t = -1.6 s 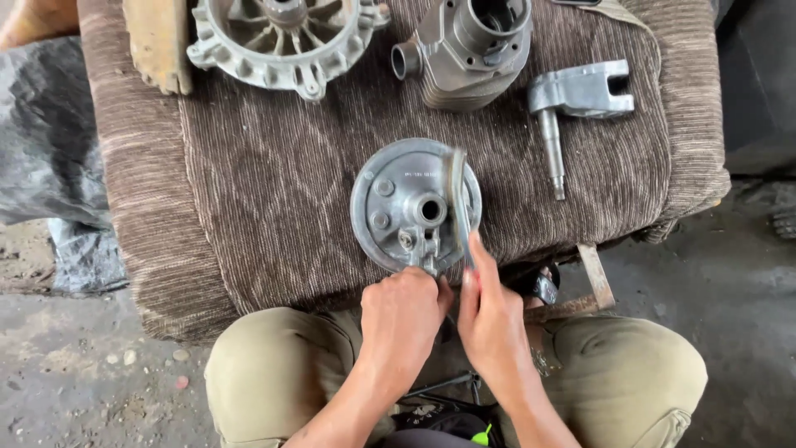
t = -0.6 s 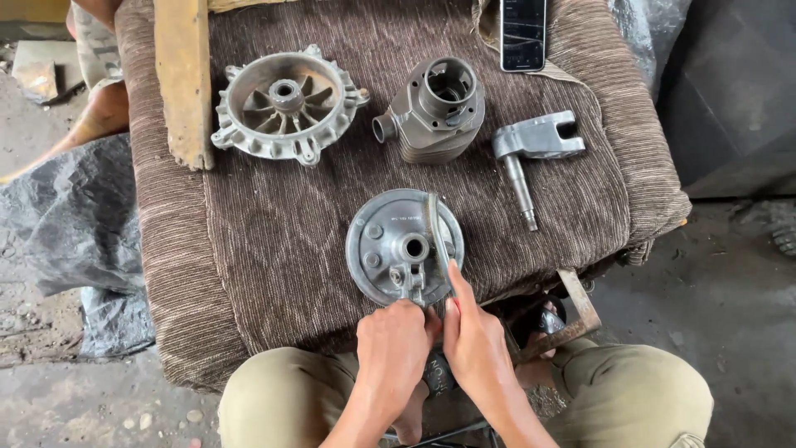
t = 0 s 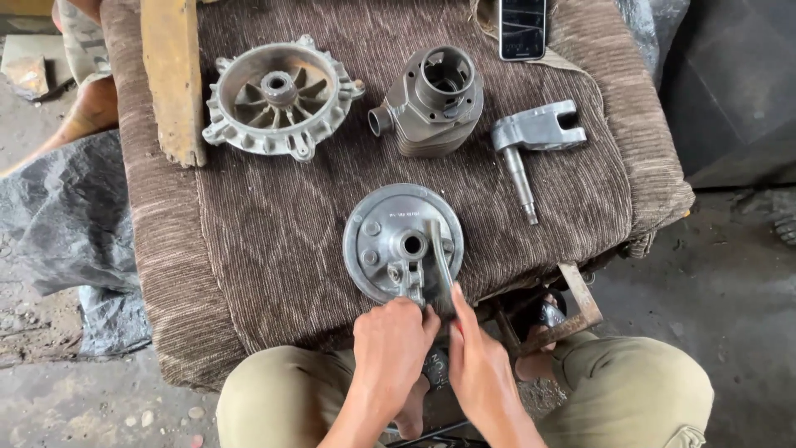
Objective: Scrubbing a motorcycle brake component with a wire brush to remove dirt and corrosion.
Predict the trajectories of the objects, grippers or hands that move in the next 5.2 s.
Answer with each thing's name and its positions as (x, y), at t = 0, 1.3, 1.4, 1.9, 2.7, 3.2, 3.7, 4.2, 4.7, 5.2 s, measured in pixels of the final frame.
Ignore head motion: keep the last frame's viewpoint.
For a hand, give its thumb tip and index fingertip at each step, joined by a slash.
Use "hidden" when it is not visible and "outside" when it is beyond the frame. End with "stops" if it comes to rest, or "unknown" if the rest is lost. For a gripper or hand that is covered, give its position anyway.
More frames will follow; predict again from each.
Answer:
wire brush with red handle: (445, 276) (451, 291) (450, 312) (442, 269) (454, 307) (450, 286) (443, 252) (448, 261) (459, 304) (453, 296)
left hand: (430, 307)/(408, 331) (428, 307)/(405, 332) (428, 307)/(405, 331) (428, 308)/(404, 334) (428, 309)/(409, 334) (431, 310)/(413, 335) (429, 317)/(422, 342) (433, 317)/(426, 335) (432, 312)/(424, 341) (428, 312)/(413, 337)
right hand: (453, 333)/(458, 286) (460, 350)/(463, 302) (465, 368)/(467, 321) (452, 326)/(458, 279) (465, 366)/(470, 317) (457, 348)/(463, 297) (449, 309)/(458, 264) (453, 318)/(463, 272) (467, 363)/(473, 313) (462, 356)/(469, 305)

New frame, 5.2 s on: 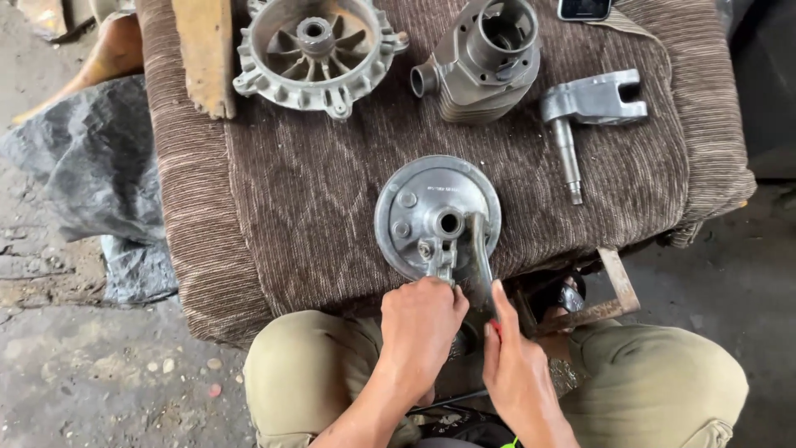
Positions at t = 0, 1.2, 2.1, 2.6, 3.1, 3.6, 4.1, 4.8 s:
wire brush with red handle: (484, 271) (483, 256) (484, 254) (479, 252) (477, 251) (476, 233) (478, 246) (477, 238)
left hand: (456, 286)/(438, 310) (479, 267)/(442, 282) (466, 277)/(444, 276) (460, 280)/(439, 276) stops
right hand: (488, 333)/(500, 282) (492, 324)/(498, 269) (491, 315)/(492, 265) (489, 312)/(490, 258) (481, 317)/(484, 262) (478, 298)/(481, 245) (480, 309)/(485, 256) (479, 303)/(484, 249)

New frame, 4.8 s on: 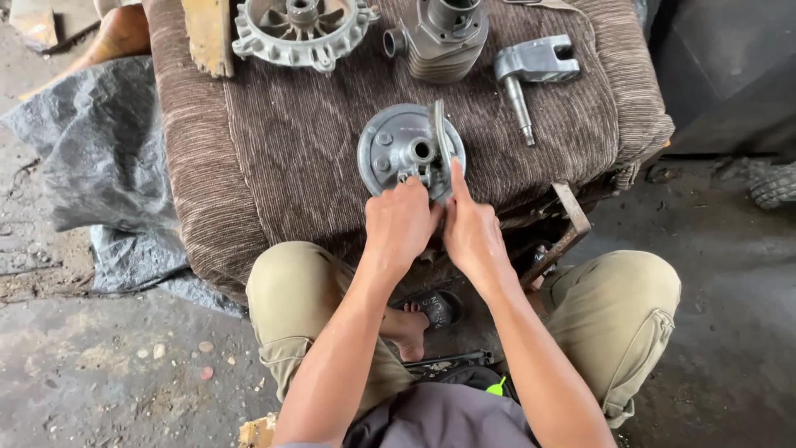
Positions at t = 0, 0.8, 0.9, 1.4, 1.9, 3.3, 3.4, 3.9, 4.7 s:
wire brush with red handle: (445, 153) (445, 160) (450, 195) (448, 148) (453, 173) (449, 158) (449, 154) (452, 165) (451, 147)
left hand: (434, 206)/(415, 204) (434, 207)/(415, 206) (434, 206)/(415, 206) (445, 196)/(426, 209) (448, 189)/(424, 207) (440, 207)/(428, 217) (441, 204)/(427, 217) (426, 204)/(424, 218) (434, 198)/(421, 215)
right hand: (451, 209)/(452, 165) (451, 221)/(452, 176) (453, 252)/(459, 204) (462, 202)/(465, 154) (468, 237)/(469, 179) (464, 218)/(465, 168) (459, 214)/(463, 164) (461, 224)/(468, 170) (457, 196)/(465, 155)

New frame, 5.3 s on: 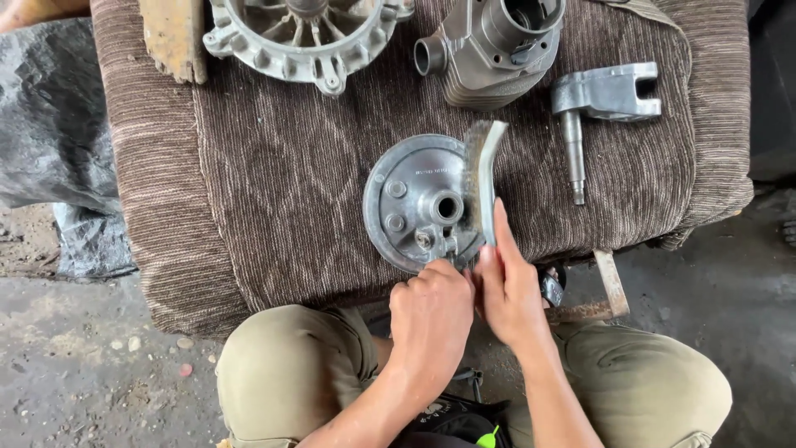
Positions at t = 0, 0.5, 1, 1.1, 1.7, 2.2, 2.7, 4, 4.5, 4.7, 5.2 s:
wire brush with red handle: (485, 195) (477, 222) (472, 250) (471, 220) (477, 222) (483, 260) (480, 267) (476, 255) (474, 215) (478, 264) (476, 226)
left hand: (450, 269)/(436, 290) (439, 273)/(433, 290) (459, 271)/(427, 285) (456, 271)/(428, 284) (444, 276)/(429, 284) (437, 278)/(433, 287) (460, 269)/(433, 287) (448, 279)/(422, 282) (433, 278)/(429, 289) (429, 282)/(426, 290) (435, 283)/(425, 284)
right hand: (485, 261)/(501, 209) (477, 295)/(495, 235) (474, 319)/(491, 263) (476, 294)/(489, 235) (481, 287)/(495, 232) (490, 323)/(503, 267) (483, 333)/(496, 276) (478, 323)/(492, 264) (483, 287)/(491, 225) (484, 330)/(495, 274) (480, 302)/(494, 236)

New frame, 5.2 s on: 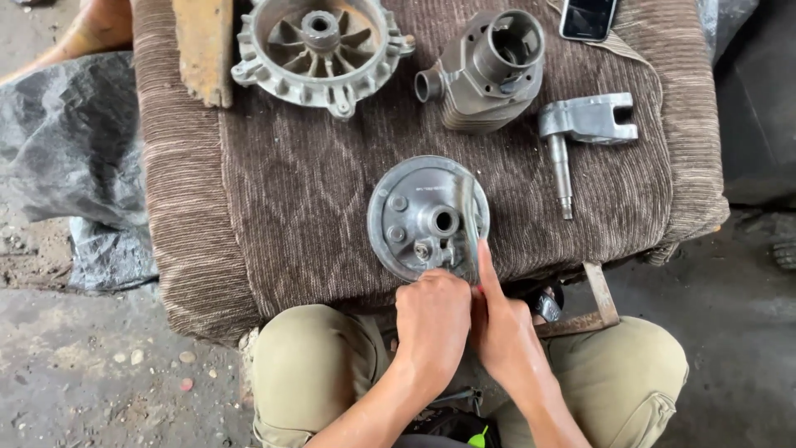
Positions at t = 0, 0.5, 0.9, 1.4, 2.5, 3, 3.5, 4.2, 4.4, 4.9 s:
wire brush with red handle: (473, 235) (472, 220) (476, 266) (475, 286) (475, 270) (472, 233) (472, 211) (475, 215) (468, 285) (472, 281)
left hand: (435, 289)/(425, 290) (435, 285)/(423, 286) (448, 279)/(430, 296) (451, 279)/(422, 296) (429, 287)/(426, 301) (442, 293)/(426, 297) (425, 288)/(429, 303) (437, 288)/(422, 294) (453, 284)/(420, 292) (451, 284)/(425, 298)
right hand: (477, 307)/(489, 244) (474, 282)/(486, 231) (482, 327)/(492, 277) (482, 345)/(492, 295) (476, 329)/(490, 278) (474, 296)/(483, 247) (474, 271)/(488, 223) (470, 279)/(492, 229) (463, 338)/(485, 292) (463, 325)/(489, 284)

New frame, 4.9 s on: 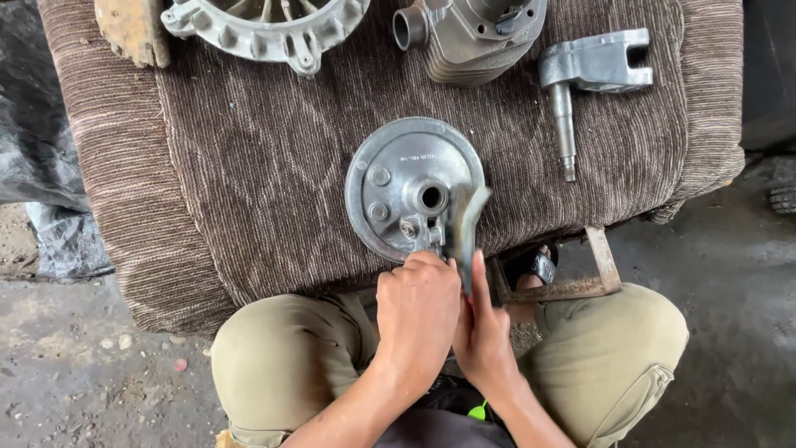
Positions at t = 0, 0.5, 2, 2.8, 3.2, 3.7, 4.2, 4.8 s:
wire brush with red handle: (466, 251) (465, 226) (466, 228) (462, 188) (467, 239) (468, 261) (467, 244) (466, 243)
left hand: (444, 257)/(415, 273) (431, 260)/(416, 277) (432, 259)/(405, 265) (427, 263)/(407, 270) (436, 260)/(404, 266) (440, 256)/(407, 274) (429, 265)/(408, 272) (438, 260)/(409, 275)
right hand: (457, 299)/(484, 254) (467, 300)/(485, 238) (471, 292)/(487, 239) (465, 255)/(480, 201) (473, 301)/(488, 249) (474, 321)/(486, 270) (471, 311)/(486, 255) (464, 307)/(485, 252)

